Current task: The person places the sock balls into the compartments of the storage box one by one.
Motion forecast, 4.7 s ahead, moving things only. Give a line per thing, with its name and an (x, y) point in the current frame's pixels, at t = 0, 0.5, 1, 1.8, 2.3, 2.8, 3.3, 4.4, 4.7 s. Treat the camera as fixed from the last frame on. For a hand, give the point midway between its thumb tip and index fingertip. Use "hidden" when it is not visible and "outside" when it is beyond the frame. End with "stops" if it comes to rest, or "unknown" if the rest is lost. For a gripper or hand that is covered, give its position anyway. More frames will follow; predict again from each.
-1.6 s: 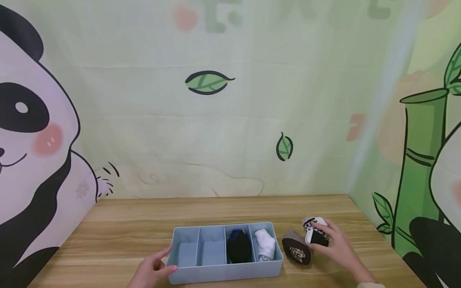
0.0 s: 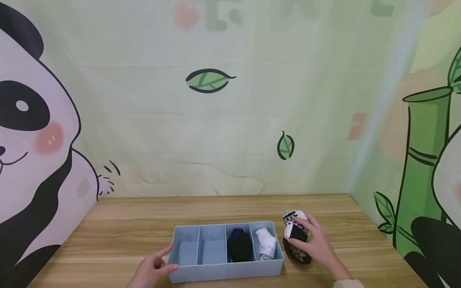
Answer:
black and white patterned sock ball: (295, 226) (287, 226) (280, 226) (271, 229) (265, 230) (261, 232) (261, 233) (247, 230) (240, 232)
right hand: (283, 222) (276, 221) (268, 222) (259, 224) (255, 226) (252, 228) (251, 228) (240, 227) (234, 228)

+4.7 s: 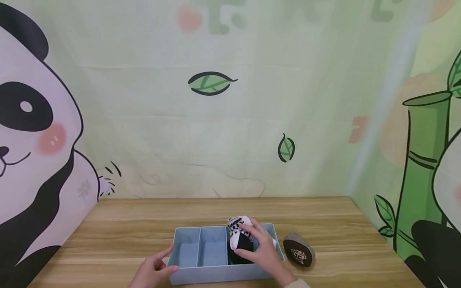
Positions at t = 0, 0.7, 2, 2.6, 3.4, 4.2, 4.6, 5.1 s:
black and white patterned sock ball: (241, 234) (227, 237) (212, 250) stops
right hand: (235, 230) (220, 233) (208, 240) (216, 237) (232, 233) (246, 237) (255, 236) (268, 230)

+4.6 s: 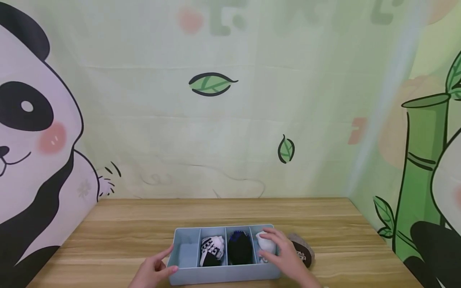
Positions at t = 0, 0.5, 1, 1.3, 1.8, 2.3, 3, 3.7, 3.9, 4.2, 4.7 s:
right hand: (255, 236) (267, 230) (274, 232) (278, 234) (281, 238) (285, 241) (285, 242) (285, 244) stops

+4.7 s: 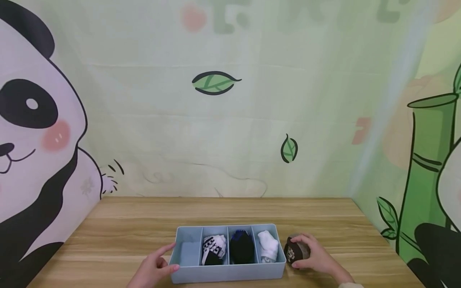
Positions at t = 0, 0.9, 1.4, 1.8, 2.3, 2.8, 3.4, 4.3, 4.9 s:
brown sock ball with emblem: (298, 251) (299, 234) (290, 228) (278, 228) (265, 227) (256, 227) (238, 229) (210, 234) (196, 236)
right hand: (284, 243) (285, 226) (278, 221) (267, 222) (255, 221) (246, 221) (230, 224) (203, 230) (189, 232)

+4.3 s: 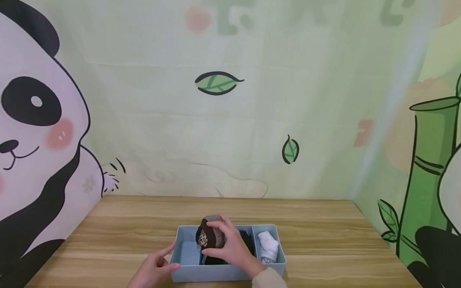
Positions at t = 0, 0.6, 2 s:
brown sock ball with emblem: (211, 234) (197, 235) (189, 249)
right hand: (204, 229) (190, 231) (181, 238)

